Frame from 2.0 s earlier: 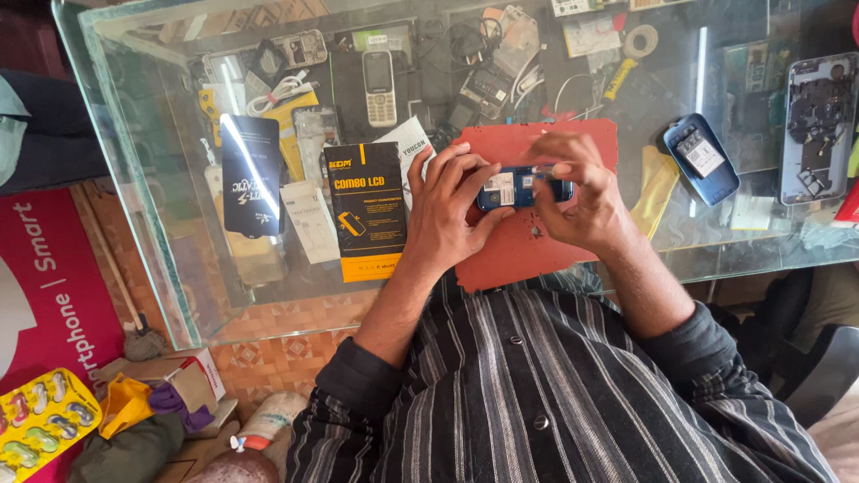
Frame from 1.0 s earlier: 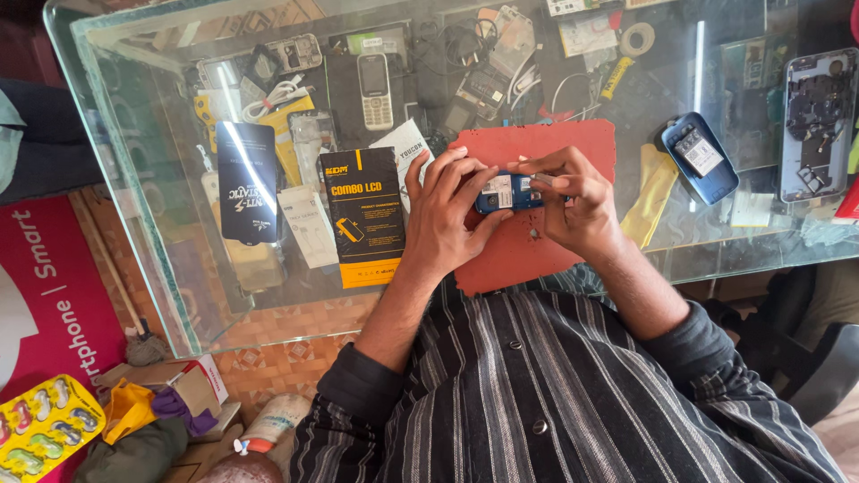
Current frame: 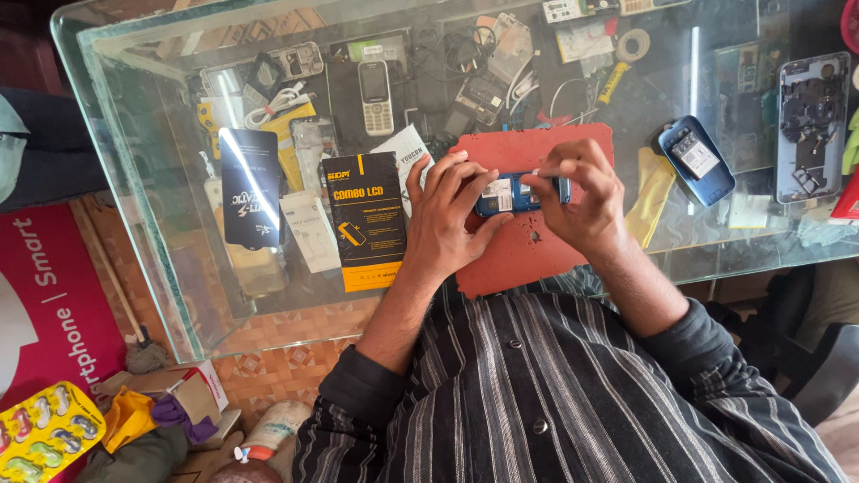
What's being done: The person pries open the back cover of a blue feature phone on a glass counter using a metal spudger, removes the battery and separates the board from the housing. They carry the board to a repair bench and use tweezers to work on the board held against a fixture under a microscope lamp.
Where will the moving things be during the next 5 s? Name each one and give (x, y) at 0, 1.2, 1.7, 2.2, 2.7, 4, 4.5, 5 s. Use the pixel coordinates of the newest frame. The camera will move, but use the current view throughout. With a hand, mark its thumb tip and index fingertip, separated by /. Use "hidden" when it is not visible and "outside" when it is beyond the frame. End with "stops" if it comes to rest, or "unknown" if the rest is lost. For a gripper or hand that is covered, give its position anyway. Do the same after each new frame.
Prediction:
slim silver screwdriver: (550, 170) (514, 231) (600, 195) (593, 196) (574, 201) (569, 207) (567, 202) (545, 213)
left hand: (508, 217)/(493, 173) (496, 206)/(482, 157) (505, 212)/(488, 166) stops
right hand: (528, 170)/(562, 151) (529, 272)/(506, 256) (599, 199)/(646, 194) (589, 194)/(622, 193) (562, 204)/(586, 202) (558, 201)/(576, 213) (559, 198)/(583, 208) (541, 217)/(550, 219)

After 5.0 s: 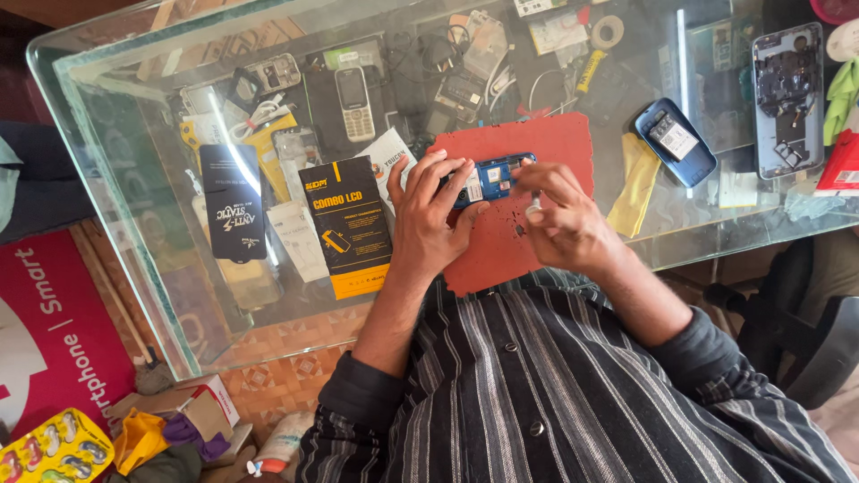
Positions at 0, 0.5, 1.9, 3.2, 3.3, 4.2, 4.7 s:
slim silver screwdriver: (533, 207) (559, 189) (579, 168) (546, 176) (554, 175) (575, 156) (562, 152)
left hand: (486, 204)/(470, 163) (489, 203)/(472, 163) (491, 204)/(472, 164) (494, 211)/(476, 171) (492, 211)/(477, 170) (504, 214)/(476, 170) (511, 203)/(498, 160)
right hand: (530, 211)/(537, 212) (541, 198)/(571, 193) (574, 175)/(611, 161) (547, 179)/(556, 179) (526, 175)/(563, 170) (549, 161)/(588, 139) (541, 166)/(585, 143)

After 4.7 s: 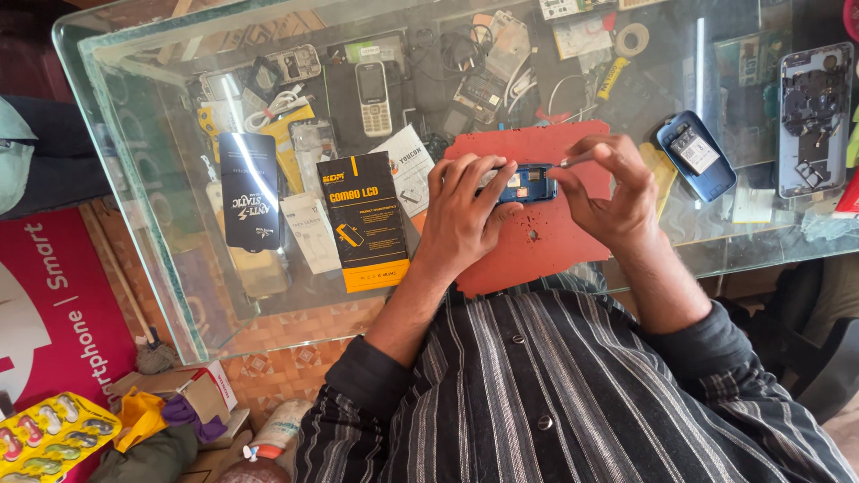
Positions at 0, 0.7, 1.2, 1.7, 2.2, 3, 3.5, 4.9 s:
slim silver screwdriver: (578, 158) (586, 166) (590, 165) (578, 171) (577, 176) (593, 164) (602, 156) (674, 129)
right hand: (556, 170)/(603, 151) (571, 167)/(603, 161) (558, 165)/(603, 149) (562, 178)/(587, 176) (554, 181)/(581, 177) (553, 169)/(606, 147) (580, 162)/(624, 138) (660, 160)/(694, 122)

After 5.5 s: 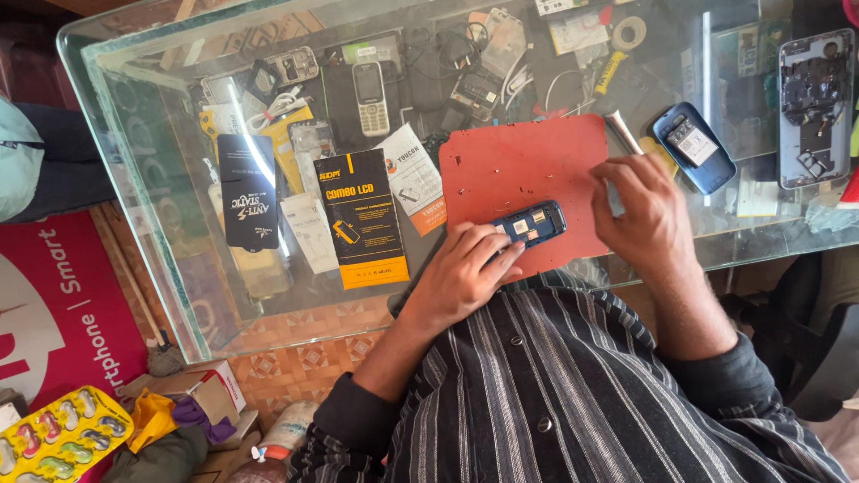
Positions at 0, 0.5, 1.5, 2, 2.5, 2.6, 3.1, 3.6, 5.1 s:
blue feature phone: (521, 229) (523, 233) (523, 233) (523, 233) (521, 232) (521, 231) (519, 230) (496, 191) (512, 201)
left hand: (517, 271)/(520, 244) (471, 192)/(465, 188) (473, 239)/(476, 228) (523, 210)/(525, 189) (674, 158)/(674, 159) (671, 158)/(670, 156) (518, 254)/(495, 202) (473, 212)/(462, 196) (522, 209)/(517, 193)
right hand: (600, 183)/(597, 171) (562, 180)/(559, 174) (508, 174)/(519, 164) (586, 164)/(598, 167) (706, 167)/(704, 170) (706, 164)/(707, 169) (554, 240)/(551, 196) (547, 205)/(579, 129) (517, 262)/(522, 192)

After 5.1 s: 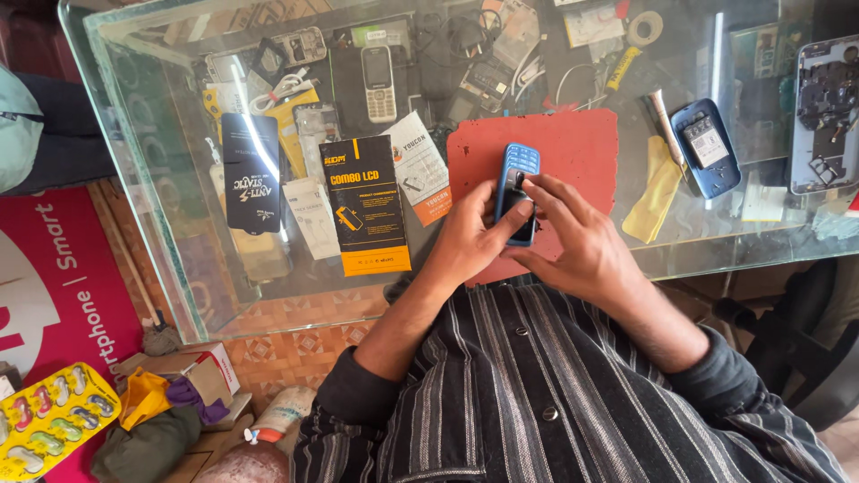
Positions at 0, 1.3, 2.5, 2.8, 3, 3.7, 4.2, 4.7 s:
blue feature phone: (517, 195) (514, 178) (527, 190) (530, 188) (536, 190) (532, 190) (499, 181) (486, 175)
left hand: (526, 203)/(521, 187) (526, 191)/(493, 121) (547, 214)/(520, 143) (542, 211)/(519, 145) (538, 213)/(530, 151) (540, 215)/(527, 150) (526, 196)/(496, 133) (487, 172)/(478, 115)
right hand: (518, 257)/(527, 187) (547, 227)/(528, 187) (565, 180)/(571, 162) (561, 179)/(568, 169) (566, 178)/(573, 171) (565, 170)/(572, 170) (703, 166)/(723, 176) (632, 187)/(652, 166)

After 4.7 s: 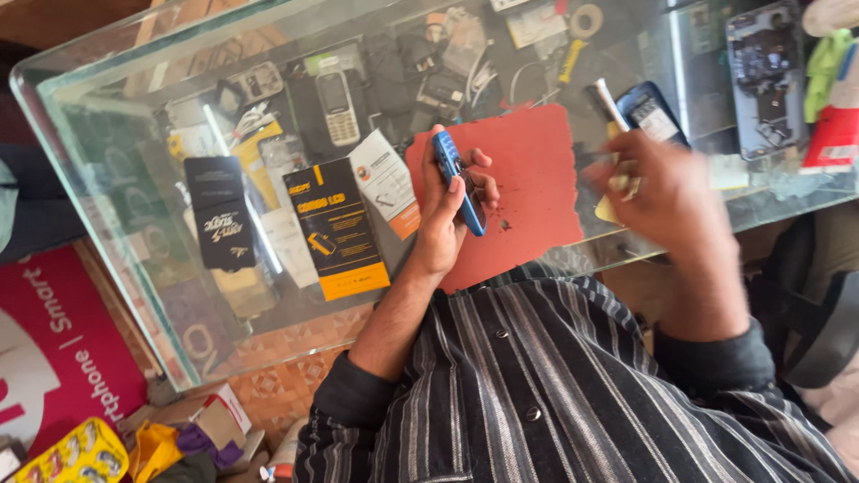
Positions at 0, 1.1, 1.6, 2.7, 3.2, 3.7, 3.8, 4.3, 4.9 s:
blue feature phone: (459, 182) (465, 181) (477, 172) (496, 184) (507, 202) (515, 208) (516, 207) (522, 213) (528, 231)
left hand: (457, 180)/(442, 126) (488, 197)/(444, 131) (497, 186)/(455, 117) (522, 207)/(491, 133) (531, 232)/(514, 152) (532, 235)/(523, 162) (532, 236)/(523, 163) (532, 229)/(528, 181) (528, 221)/(530, 172)
right hand: (602, 175)/(618, 152) (510, 227)/(489, 191) (523, 214)/(505, 193) (524, 209)/(514, 195) (538, 213)/(519, 186) (546, 223)/(524, 194) (547, 221)/(525, 193) (555, 221)/(534, 193) (562, 247)/(537, 215)

